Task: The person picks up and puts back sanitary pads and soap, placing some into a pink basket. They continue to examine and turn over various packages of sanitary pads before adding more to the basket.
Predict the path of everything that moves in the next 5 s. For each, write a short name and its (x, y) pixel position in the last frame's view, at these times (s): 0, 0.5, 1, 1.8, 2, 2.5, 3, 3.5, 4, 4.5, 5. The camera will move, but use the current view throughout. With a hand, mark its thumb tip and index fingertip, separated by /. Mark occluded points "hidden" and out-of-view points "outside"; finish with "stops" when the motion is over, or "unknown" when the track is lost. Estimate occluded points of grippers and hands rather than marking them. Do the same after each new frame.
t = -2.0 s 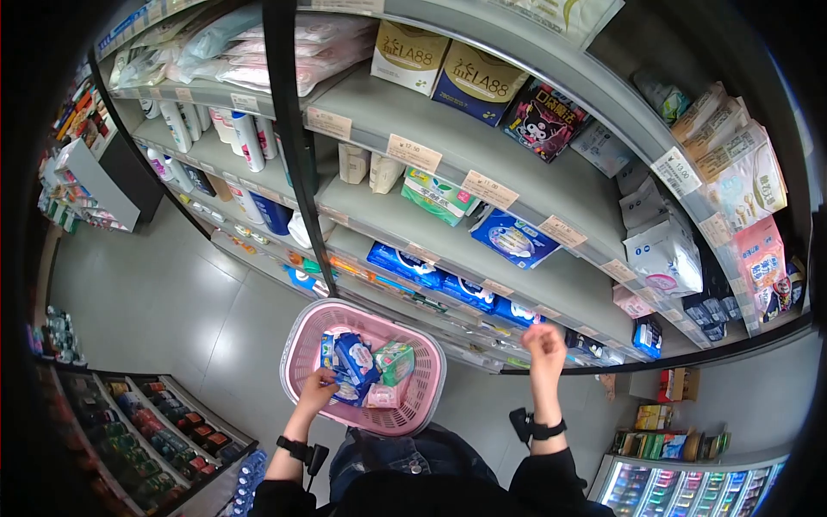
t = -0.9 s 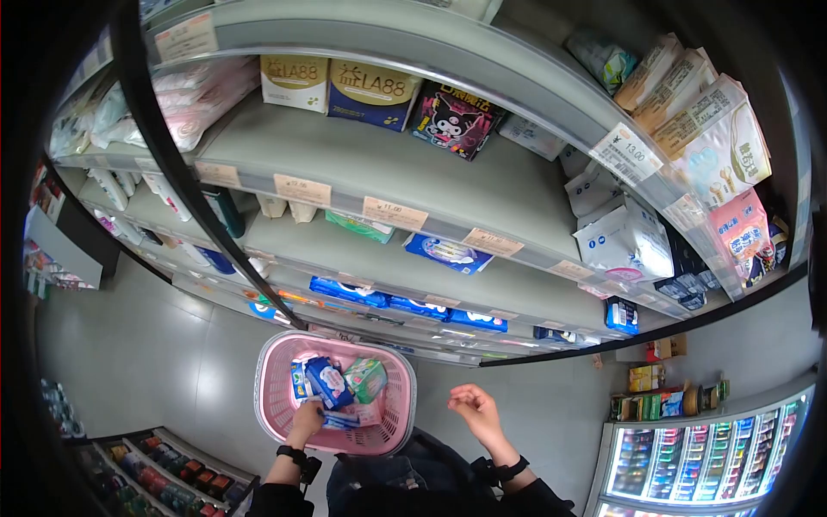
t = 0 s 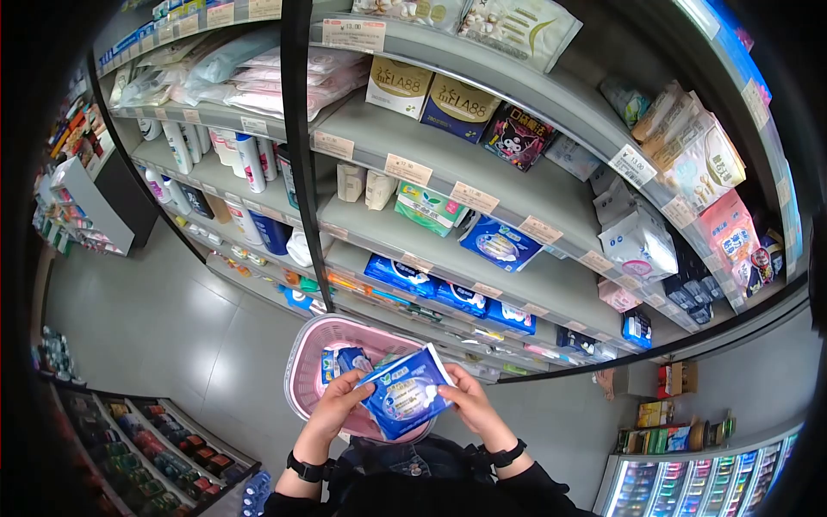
blue sanitary pad pack with white edges: (407, 392) (490, 296) (505, 254) stops
blue sanitary pad pack with leaf logo: (329, 364) (329, 364) (329, 364) (329, 364) (329, 364) (333, 358) (330, 350) (394, 383) (401, 377) (512, 270) (505, 263)
left hand: (373, 386)/(375, 388) (364, 400)/(369, 390) (347, 408)/(349, 397) (336, 387)/(331, 381) (341, 385)/(338, 374) (327, 362)/(329, 365) (314, 360)/(314, 355) (362, 377)/(370, 364) (388, 404)/(389, 379) (356, 406)/(359, 389) (349, 405)/(352, 391)
right hand: (435, 394)/(434, 366) (502, 316)/(514, 293) (515, 272)/(533, 260) (500, 376)/(500, 368) (507, 395)/(507, 387) (502, 397)/(502, 389) (471, 387)/(470, 376) (419, 394)/(422, 352) (397, 412)/(407, 362) (510, 295)/(530, 277) (519, 281)/(556, 262)

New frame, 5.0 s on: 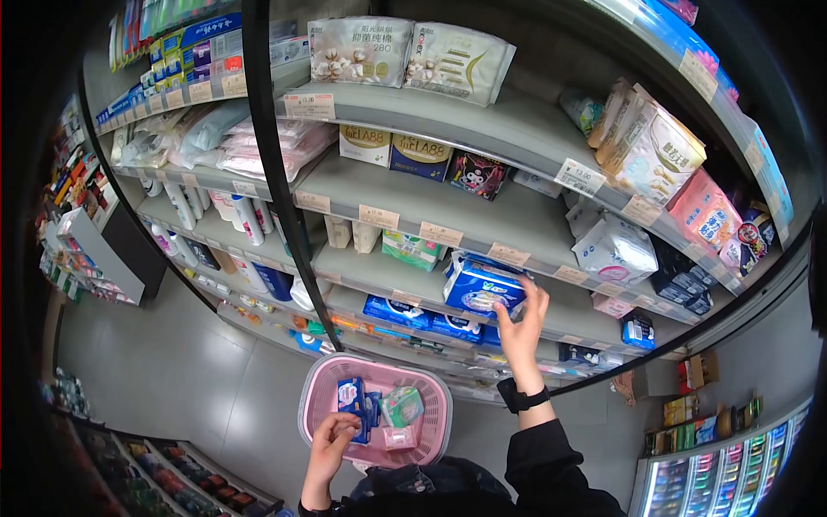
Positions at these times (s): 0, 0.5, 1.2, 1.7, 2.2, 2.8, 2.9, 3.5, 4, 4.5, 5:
blue sanitary pad pack with oval picture: hidden hidden hidden hidden (361, 400) (361, 400) (361, 400) (363, 390) (362, 387) (365, 386) (360, 378)
dark blue pack with pink and white flower label: (350, 396) (350, 396) (350, 395) (351, 397) (366, 395) (395, 427) stops
left hand: (353, 431)/(354, 419) (348, 428)/(350, 419) (352, 409)/(348, 407) (355, 408)/(350, 408) (357, 409)/(344, 401) (369, 420)/(361, 415) (365, 418)/(353, 415) (364, 421)/(339, 417) (362, 407)/(357, 406) (369, 405)/(363, 401) (363, 400)/(347, 392)
right hand: (500, 304)/(533, 280) (496, 307)/(511, 281) (498, 324)/(508, 294) (511, 327)/(521, 308) (512, 341)/(516, 332) (511, 361)/(511, 355) (514, 363)/(514, 357) (513, 398)/(510, 392) (501, 404)/(497, 397) (496, 409)/(492, 402) (487, 404)/(482, 396)

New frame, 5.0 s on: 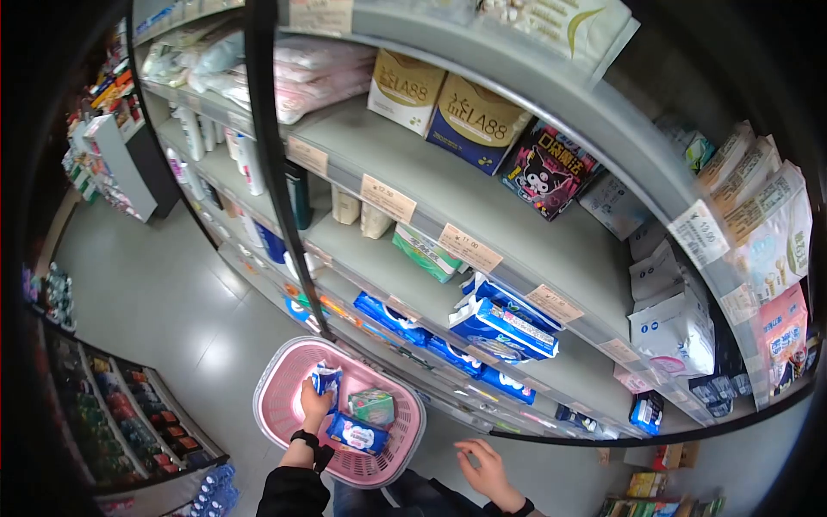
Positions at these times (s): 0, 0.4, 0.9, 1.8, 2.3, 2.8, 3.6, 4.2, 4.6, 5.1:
blue sanitary pad pack with oval picture: (331, 384) (372, 433) (377, 455) (393, 462) (494, 377) (519, 331) (515, 348) (526, 359) (526, 359) hidden
blue sanitary pad pack with oval picture: (322, 386) (334, 473) (246, 508) outside outside outside (336, 507) outside (488, 403) (509, 346)
left hand: (330, 394)/(316, 380) (325, 428)/(322, 405) (270, 443)/(274, 416) (306, 484)/(318, 447) (310, 487)/(312, 447) (299, 479)/(299, 442) (323, 476)/(326, 440) (348, 489)/(352, 458) (335, 473)/(334, 442) (327, 472)/(331, 454)
right hand: (461, 455)/(459, 446) (409, 446)/(415, 408) (398, 457)/(411, 419) (400, 481)/(422, 439) (484, 401)/(535, 372) (522, 352)/(548, 342) (524, 366)/(560, 349) (395, 485)/(412, 438) (478, 404)/(503, 387) (510, 349)/(514, 341)

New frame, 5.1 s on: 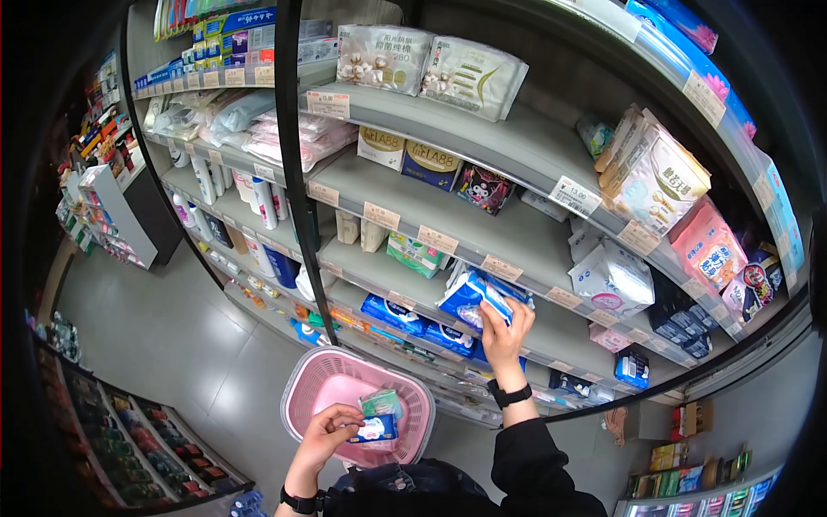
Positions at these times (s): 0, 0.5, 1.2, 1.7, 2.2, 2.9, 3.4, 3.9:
right hand: (484, 313)/(483, 303) (476, 325)/(481, 306) (472, 326)/(475, 302) (473, 322)/(521, 289) (471, 308)/(509, 277) (508, 339)/(554, 313) (492, 423)/(496, 414) (485, 338)/(500, 317)

